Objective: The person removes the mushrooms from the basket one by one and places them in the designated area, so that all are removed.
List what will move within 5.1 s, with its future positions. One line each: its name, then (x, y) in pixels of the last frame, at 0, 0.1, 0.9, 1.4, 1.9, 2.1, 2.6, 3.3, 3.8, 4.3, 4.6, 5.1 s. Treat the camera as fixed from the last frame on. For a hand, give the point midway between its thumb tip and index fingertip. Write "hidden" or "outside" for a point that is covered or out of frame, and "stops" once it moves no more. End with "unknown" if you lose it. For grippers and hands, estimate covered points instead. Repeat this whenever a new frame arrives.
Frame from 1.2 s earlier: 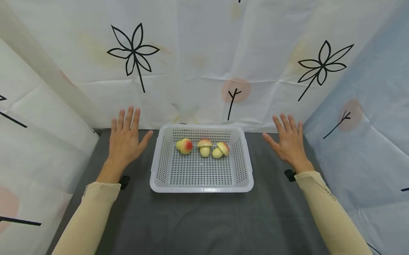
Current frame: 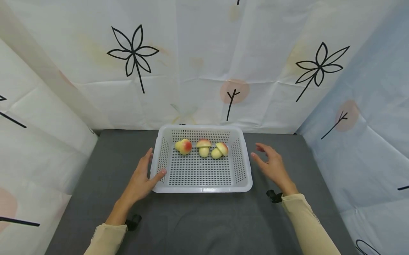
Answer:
left hand: (156, 160) (158, 162) (161, 170) stops
right hand: (254, 150) (253, 150) (239, 146) (210, 143) (189, 145) (185, 145) (182, 148) (177, 149) stops

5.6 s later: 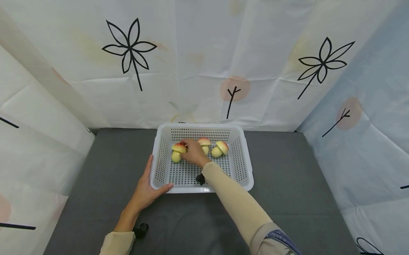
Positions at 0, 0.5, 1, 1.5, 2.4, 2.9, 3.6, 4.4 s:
yellow toy mushroom with red-tipped cap: (178, 151) (177, 152) (176, 150) (178, 147) (202, 144) (226, 146) (253, 147) (263, 149)
right hand: (178, 149) (175, 153) (173, 151) (176, 148) (200, 147) (225, 147) (252, 148) (263, 151)

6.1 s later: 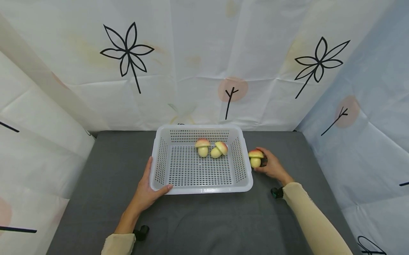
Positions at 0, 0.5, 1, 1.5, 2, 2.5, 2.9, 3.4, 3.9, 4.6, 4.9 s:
right hand: (256, 159) (256, 160) (255, 159) (257, 159) (260, 155) (262, 151) (258, 145) (248, 140) (227, 138) (205, 141) (201, 142)

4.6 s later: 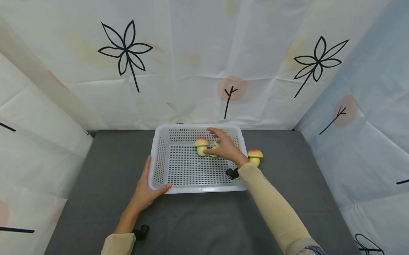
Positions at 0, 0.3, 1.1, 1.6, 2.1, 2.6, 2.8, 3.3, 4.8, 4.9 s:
yellow toy mushroom with red-tipped cap: (201, 146) (201, 146) (201, 146) (198, 152) (196, 153) (195, 149) (196, 146) (204, 143) (249, 143) (252, 143)
right hand: (204, 141) (200, 141) (199, 146) (195, 153) (193, 155) (192, 152) (192, 149) (200, 146) (247, 146) (250, 146)

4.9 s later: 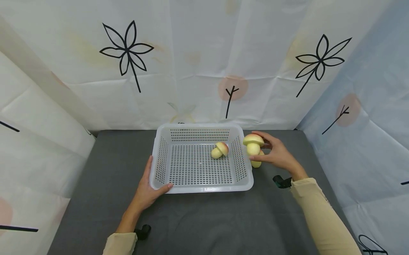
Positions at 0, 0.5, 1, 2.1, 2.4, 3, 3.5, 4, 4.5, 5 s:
yellow toy mushroom with red-tipped cap: (254, 143) (266, 146) (274, 150) (274, 158) stops
right hand: (251, 146) (264, 148) (273, 152) (272, 160) stops

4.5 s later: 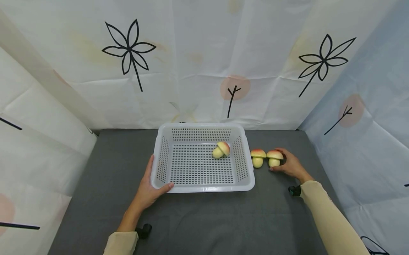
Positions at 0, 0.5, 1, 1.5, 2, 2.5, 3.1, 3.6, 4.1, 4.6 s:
yellow toy mushroom with red-tipped cap: (222, 149) (222, 149) (222, 149) (222, 149) (222, 149) (222, 149) (222, 149) (222, 149) (216, 149) (209, 150)
right hand: (273, 159) (273, 158) (275, 154) (275, 148) (265, 142) (246, 137) (224, 137) (218, 141) (211, 146) (206, 149)

